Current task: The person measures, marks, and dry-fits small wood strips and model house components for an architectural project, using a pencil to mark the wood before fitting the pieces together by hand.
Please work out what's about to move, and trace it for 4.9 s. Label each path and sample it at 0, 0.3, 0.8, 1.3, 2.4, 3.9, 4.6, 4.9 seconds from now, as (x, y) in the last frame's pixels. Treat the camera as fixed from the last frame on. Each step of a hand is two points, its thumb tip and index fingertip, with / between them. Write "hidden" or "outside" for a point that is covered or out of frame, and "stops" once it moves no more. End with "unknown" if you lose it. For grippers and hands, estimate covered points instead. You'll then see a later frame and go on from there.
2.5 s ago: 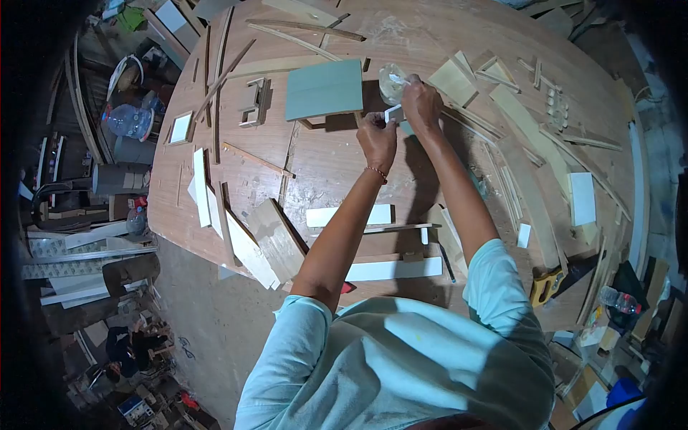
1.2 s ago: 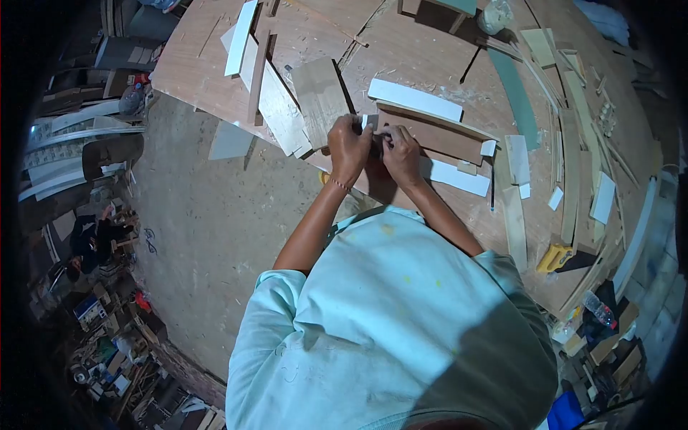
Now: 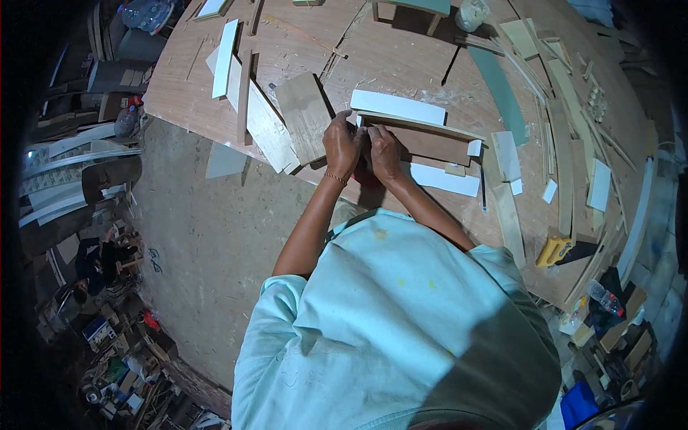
left hand: (361, 131)/(350, 116) (362, 130)/(352, 115) (364, 126)/(352, 114) (344, 125)/(347, 116) (358, 135)/(353, 116) (352, 134)/(349, 118) (351, 135)/(349, 118) (353, 126)/(346, 114)
right hand: (373, 137)/(368, 131) (372, 137)/(368, 131) (373, 136)/(370, 132) (363, 136)/(368, 134) (364, 140)/(367, 106) (360, 138)/(370, 131) (358, 137)/(369, 131) (367, 135)/(372, 128)

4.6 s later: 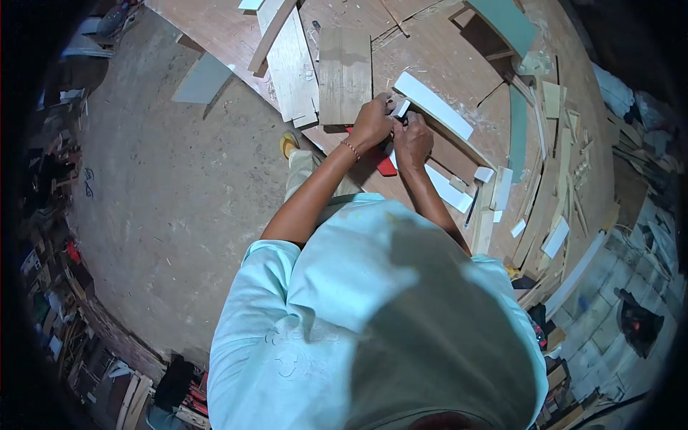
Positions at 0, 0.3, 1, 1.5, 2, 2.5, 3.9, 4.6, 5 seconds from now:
left hand: (386, 114)/(388, 96) (397, 108)/(390, 91) (403, 110)/(404, 93) (404, 109)/(405, 97) (404, 108)/(405, 98) (404, 109)/(405, 99) (404, 106)/(406, 94) (469, 168)/(490, 149) (480, 184)/(507, 156)
right hand: (392, 120)/(405, 118) (407, 124)/(414, 119) (420, 114)/(418, 100) (419, 113)/(418, 102) (419, 116)/(418, 107) (408, 122)/(419, 106) (416, 117)/(419, 101) (487, 176)/(511, 170) (489, 186)/(504, 166)

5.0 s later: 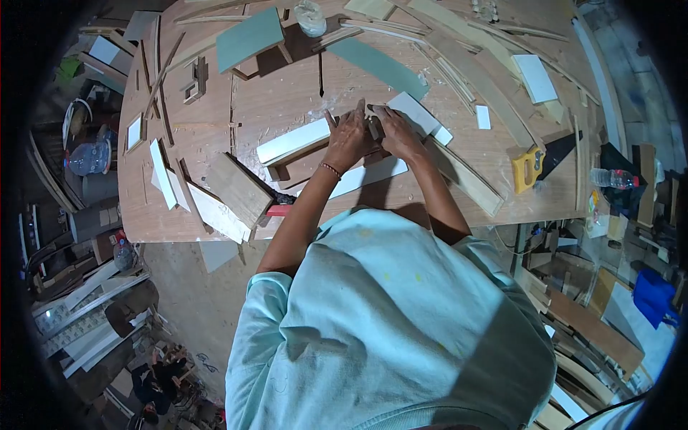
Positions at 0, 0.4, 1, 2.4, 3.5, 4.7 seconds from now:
left hand: (377, 142)/(360, 101) (375, 136)/(358, 98) (376, 139)/(354, 99) (335, 157)/(322, 136) (305, 196)/(301, 182) (274, 133)/(262, 134)
right hand: (386, 133)/(373, 106) (383, 134)/(374, 111) (380, 131)/(372, 108) (372, 145)/(372, 104) (321, 174)/(310, 167) (328, 187)/(326, 185)

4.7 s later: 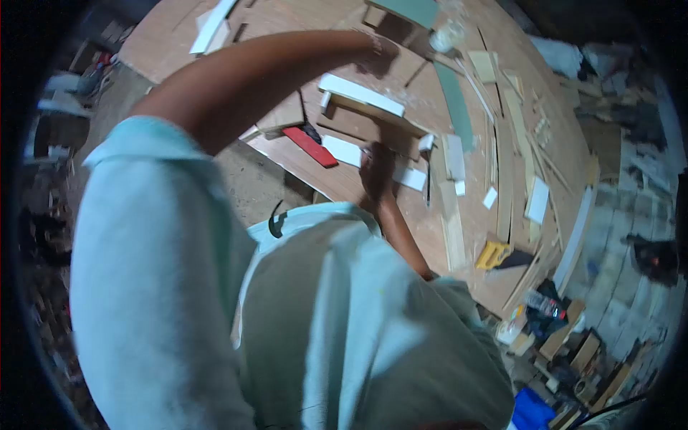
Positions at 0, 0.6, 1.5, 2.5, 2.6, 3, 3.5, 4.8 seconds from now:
small white wood piece: (460, 188) (460, 188) (460, 188) (460, 187) (460, 186) (465, 183) (475, 189) (466, 188)
left hand: (372, 76)/(362, 67) (360, 152)/(366, 145) (423, 186)/(420, 186) (459, 188)/(443, 194) (459, 187)/(445, 194) (462, 193)/(458, 190) (475, 196)/(474, 193) (467, 189)/(460, 180)
right hand: (365, 153)/(365, 149) (372, 168)/(373, 161) (440, 195)/(445, 193) (463, 189)/(470, 182) (465, 194)/(471, 186) (471, 192)/(473, 187) (473, 194)/(471, 187) (468, 193)/(466, 188)

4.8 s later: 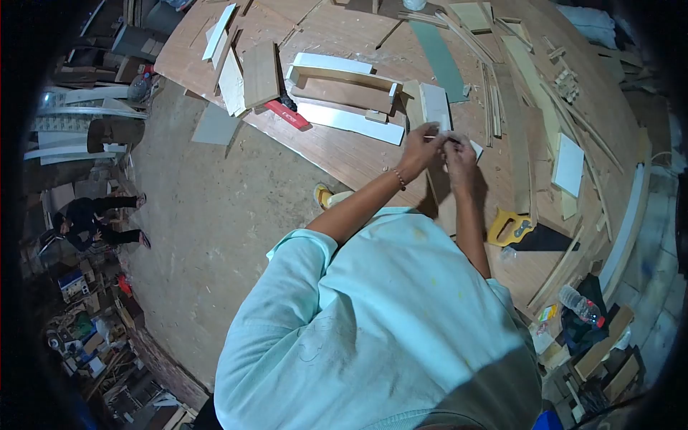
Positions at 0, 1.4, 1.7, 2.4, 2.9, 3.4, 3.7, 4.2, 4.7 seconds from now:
small white wood piece: (446, 135) (272, 97) (281, 83) (317, 85) (323, 80) (334, 73) (319, 69) (317, 68) (355, 89)
left hand: (444, 135)/(439, 128) (302, 106)/(311, 101) (312, 96)/(317, 93) (339, 109)/(334, 86) (344, 108)/(343, 94) (342, 101)/(350, 88) (332, 102)/(342, 87) (335, 103)/(343, 89) (366, 113)/(375, 104)
right hand: (444, 139)/(443, 135) (300, 110)/(311, 91) (305, 97)/(319, 83) (347, 102)/(358, 93) (345, 101)/(352, 99) (359, 96)/(369, 96) (347, 91)/(357, 90) (347, 90)/(355, 90) (378, 116)/(390, 115)

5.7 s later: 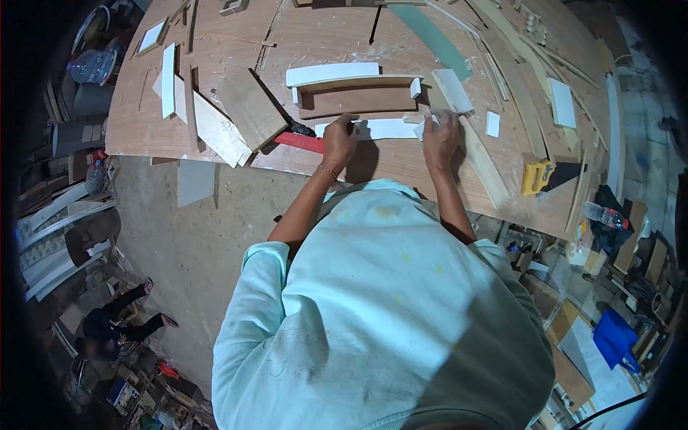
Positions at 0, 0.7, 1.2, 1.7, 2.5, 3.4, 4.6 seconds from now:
small white wood piece: (424, 129) (433, 150) stops
long white wood strip: (376, 129) (364, 138) (354, 130) (356, 111) (355, 89) (350, 82) (364, 80)
left hand: (359, 127)/(356, 119) (333, 130)/(326, 114) (315, 125)/(316, 120) (295, 122)/(289, 116) (287, 103)/(283, 97) (289, 97)/(287, 93) (289, 96)/(287, 91)
right hand: (432, 118)/(443, 111) (395, 139)/(396, 120) (390, 117)/(391, 112) (423, 102)/(430, 93) (424, 84)/(425, 79) (424, 82)/(427, 75) (430, 85)/(430, 79)

